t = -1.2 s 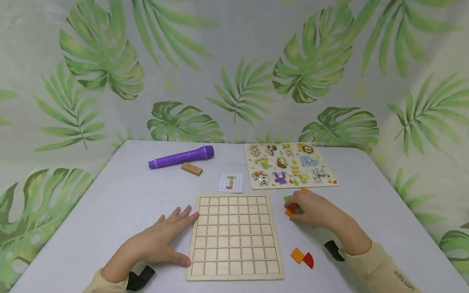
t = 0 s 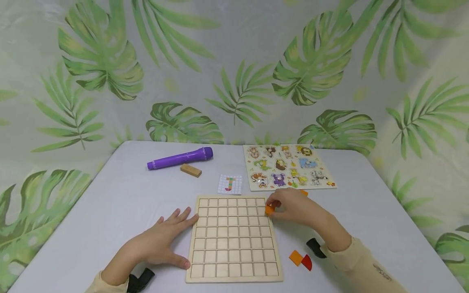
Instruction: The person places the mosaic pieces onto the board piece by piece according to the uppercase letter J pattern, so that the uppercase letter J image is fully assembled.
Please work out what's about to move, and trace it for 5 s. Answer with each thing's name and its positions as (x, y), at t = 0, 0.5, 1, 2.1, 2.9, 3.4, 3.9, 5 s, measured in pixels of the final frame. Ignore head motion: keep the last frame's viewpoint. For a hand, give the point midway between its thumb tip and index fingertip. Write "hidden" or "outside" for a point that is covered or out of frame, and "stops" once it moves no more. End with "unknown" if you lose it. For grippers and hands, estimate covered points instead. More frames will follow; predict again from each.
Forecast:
orange square tile: (269, 210) (241, 206) (225, 209) stops
right hand: (271, 211) (243, 207) (227, 208) (225, 212) (233, 203) (257, 197) (281, 197) (290, 201)

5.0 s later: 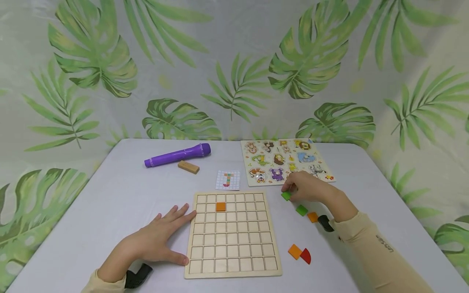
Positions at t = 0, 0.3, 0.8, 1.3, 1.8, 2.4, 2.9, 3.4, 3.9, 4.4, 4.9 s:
green square tile: (286, 195) (285, 195) (281, 193) (272, 191) (258, 190) (242, 195) (234, 202) (231, 204) stops
right hand: (288, 196) (287, 197) (284, 194) (275, 192) (260, 193) (245, 197) (236, 203) (234, 206) (233, 207) (233, 208) (240, 200)

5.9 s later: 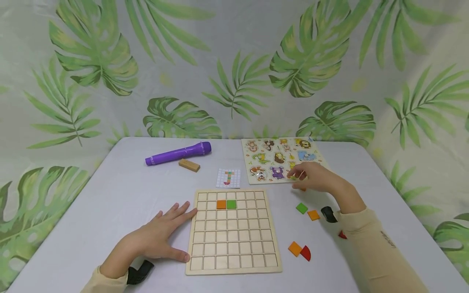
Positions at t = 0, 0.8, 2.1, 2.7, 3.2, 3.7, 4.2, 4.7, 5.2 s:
orange square tile: hidden (301, 185) (286, 186) (268, 189) (256, 193) (247, 197) (243, 202) stops
right hand: (292, 181) (301, 186) (287, 188) (270, 190) (256, 194) (249, 198) (244, 202) stops

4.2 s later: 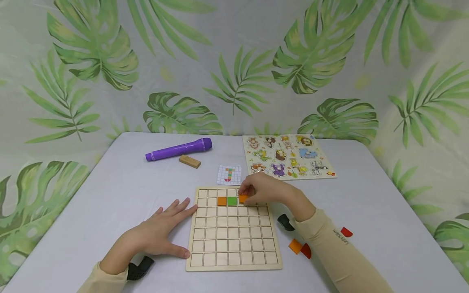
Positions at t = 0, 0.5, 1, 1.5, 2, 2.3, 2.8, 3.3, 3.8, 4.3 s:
right hand: (245, 200) (244, 200) (245, 202) (245, 201) (262, 197) (277, 198) (301, 204) (314, 212) (316, 216) (316, 216)

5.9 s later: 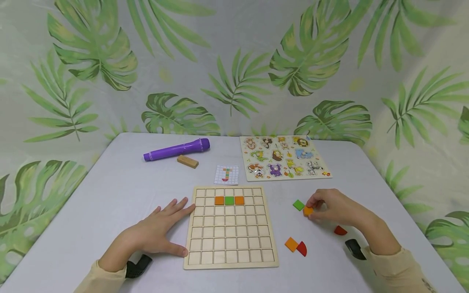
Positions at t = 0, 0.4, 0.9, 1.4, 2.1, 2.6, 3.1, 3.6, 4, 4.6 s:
light orange square tile: (308, 212) (298, 205) (281, 201) (263, 201) (247, 202) (239, 205) (232, 209) stops
right hand: (309, 214) (300, 209) (284, 204) (267, 203) (250, 204) (241, 207) (235, 210) (232, 210) (232, 210) (238, 206)

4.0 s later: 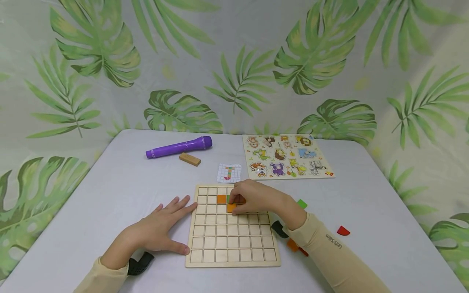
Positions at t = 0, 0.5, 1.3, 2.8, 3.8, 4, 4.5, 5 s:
light orange square tile: (292, 245) (292, 245) (292, 245) (292, 245) (292, 233) stops
right hand: (234, 209) (240, 205) (259, 205) (295, 241) (295, 235) (296, 235) (297, 232) (301, 209)

